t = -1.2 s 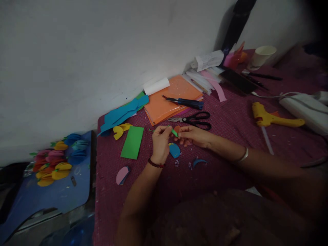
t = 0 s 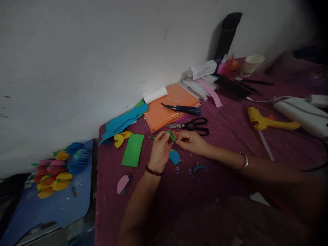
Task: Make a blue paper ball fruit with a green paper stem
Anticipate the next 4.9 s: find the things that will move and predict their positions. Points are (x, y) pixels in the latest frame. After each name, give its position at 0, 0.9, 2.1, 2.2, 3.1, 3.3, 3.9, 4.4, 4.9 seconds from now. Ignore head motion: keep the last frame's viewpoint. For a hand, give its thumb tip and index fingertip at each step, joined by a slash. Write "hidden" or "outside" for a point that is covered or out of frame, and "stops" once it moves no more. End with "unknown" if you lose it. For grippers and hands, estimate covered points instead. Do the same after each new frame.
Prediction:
small green paper strip: (173, 137) (172, 139) (176, 135) (177, 135) (178, 135) (179, 137) (179, 137) (178, 144) (174, 164)
left hand: (171, 134)/(169, 135) (167, 134)/(167, 133) (176, 136)/(177, 144) (177, 136)/(177, 144) (180, 138)/(180, 144) (183, 140)/(181, 147) (178, 139)/(180, 139) (175, 149)/(171, 159) (178, 167)/(175, 163)
right hand: (177, 142)/(180, 145) (175, 142)/(175, 138) (179, 138)/(177, 135) (179, 137)/(180, 135) (181, 136)/(180, 136) (183, 131)/(184, 133) (181, 136)/(183, 138) (181, 136)/(184, 138) (175, 162)/(177, 166)

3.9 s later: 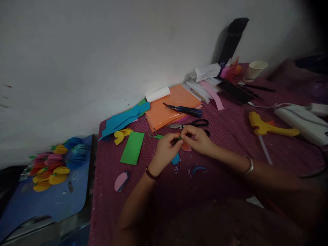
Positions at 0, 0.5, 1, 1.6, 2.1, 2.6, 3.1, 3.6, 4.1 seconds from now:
black-handled scissors: (194, 125) (194, 125) (194, 125) (188, 127) (193, 121) (184, 166) (185, 171) (186, 178) (187, 182)
small green paper strip: (180, 137) (179, 143) (173, 164) (160, 158) (152, 161) (150, 160) (150, 167) (150, 167) (150, 171)
left hand: (179, 139)/(181, 139) (175, 149)/(171, 159) (178, 167)/(175, 162) (161, 161)/(163, 160) (151, 163)/(153, 159) (150, 160)/(151, 161) (150, 165)/(152, 165) (151, 163)/(153, 162) (154, 169)/(155, 167)
right hand: (182, 136)/(184, 139) (183, 136)/(186, 138) (175, 162)/(177, 165) (200, 130)/(194, 122) (195, 134)/(195, 121) (196, 174)/(177, 160) (198, 176)/(179, 167) (201, 184)/(179, 172) (199, 189)/(179, 177)

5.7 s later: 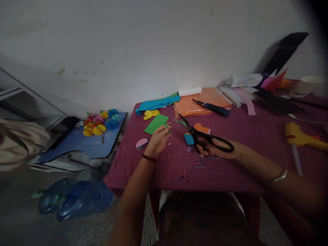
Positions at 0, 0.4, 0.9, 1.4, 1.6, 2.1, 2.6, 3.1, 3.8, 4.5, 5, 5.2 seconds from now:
black-handled scissors: hidden (192, 143) (188, 144) (188, 143) (188, 143) (188, 143) (192, 140) (229, 129) (235, 131) stops
small green paper strip: (167, 126) (158, 127) (160, 128) (162, 129) (162, 128) (167, 127) (171, 129) (169, 128) (158, 128) (162, 130) (165, 131) (172, 133)
left hand: (170, 129)/(169, 130) (157, 124)/(155, 124) (159, 125)/(159, 126) (162, 125)/(161, 128) (161, 125)/(161, 128) (167, 128)/(165, 130) (171, 130)/(169, 132) (167, 131)/(168, 127) (159, 126)/(160, 127) (159, 128)/(154, 120) (168, 133)/(169, 137) (171, 128)/(173, 126)

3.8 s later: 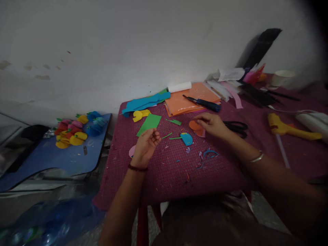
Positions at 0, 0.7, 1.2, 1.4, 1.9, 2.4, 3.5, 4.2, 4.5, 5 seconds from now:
small green paper strip: (154, 132) (159, 133) (162, 133) (170, 134) stops
tapered green paper scrap: (176, 122) (176, 122) (176, 122) (176, 122) (176, 122) (191, 129) (189, 142) (190, 142) (190, 144) (188, 146)
left hand: (155, 129)/(157, 130) (155, 132)/(148, 122) (166, 136)/(167, 139) (168, 130)/(169, 127) (176, 122)/(179, 121) (194, 132)/(194, 132) (189, 141)/(186, 141) (189, 146)/(189, 144) (188, 142)/(187, 146) (188, 142)/(180, 144)
right hand: (199, 122)/(195, 120) (200, 131)/(194, 132) (200, 130)/(196, 130) (202, 129)/(198, 129) (204, 130)/(201, 133) (205, 129)/(202, 129) (192, 141)/(192, 139) (197, 140)/(199, 140) (196, 142)/(198, 143) (191, 145)/(191, 142)

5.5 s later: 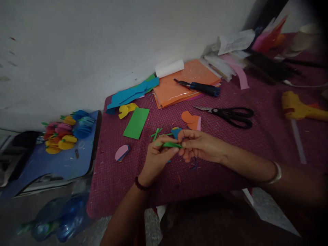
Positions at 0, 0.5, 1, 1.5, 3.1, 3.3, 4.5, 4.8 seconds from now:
black-handled scissors: (227, 114) (227, 114) (227, 114) (227, 114) (223, 113) (222, 111) (202, 117) (195, 119)
tapered green paper scrap: (172, 145) (170, 141) (170, 141) (169, 144) (157, 138) (157, 133) (166, 103) (166, 103)
left hand: (176, 148)/(175, 142) (170, 141)/(169, 146) (159, 137)/(163, 135) (168, 147)/(169, 141) (163, 138)/(160, 142) (163, 132)/(160, 137) (180, 98)/(178, 106) (179, 98)/(178, 106)
right hand: (180, 145)/(180, 142) (175, 151)/(178, 151) (178, 145)/(184, 150) (180, 146)/(183, 150) (237, 119)/(230, 109) (229, 117)/(227, 108) unknown

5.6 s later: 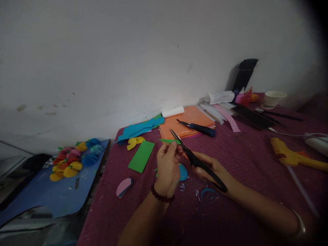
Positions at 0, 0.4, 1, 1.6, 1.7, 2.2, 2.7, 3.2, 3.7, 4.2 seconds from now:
black-handled scissors: (194, 158) (193, 159) (194, 161) (192, 162) (192, 162) (193, 162) (193, 163) (192, 163) (192, 163) (184, 167)
tapered green paper scrap: (170, 141) (169, 141) (168, 140) (167, 142) (167, 142) (168, 144) (171, 146) (172, 147) (169, 149) (155, 161)
left hand: (178, 141)/(175, 145) (176, 141)/(175, 147) (175, 143)/(172, 149) (173, 146)/(170, 151) (173, 146)/(169, 151) (171, 146)/(169, 152) (171, 149)/(172, 155) (172, 149)/(173, 156) (170, 148)/(170, 155) (155, 158)/(156, 168)
right hand: (193, 170)/(183, 154) (192, 170)/(183, 156) (192, 170)/(182, 157) (192, 172)/(182, 158) (191, 172)/(182, 158) (194, 172)/(184, 160) (193, 172)/(184, 161) (192, 172)/(185, 166) (191, 169)/(186, 165) (187, 174)/(180, 174)

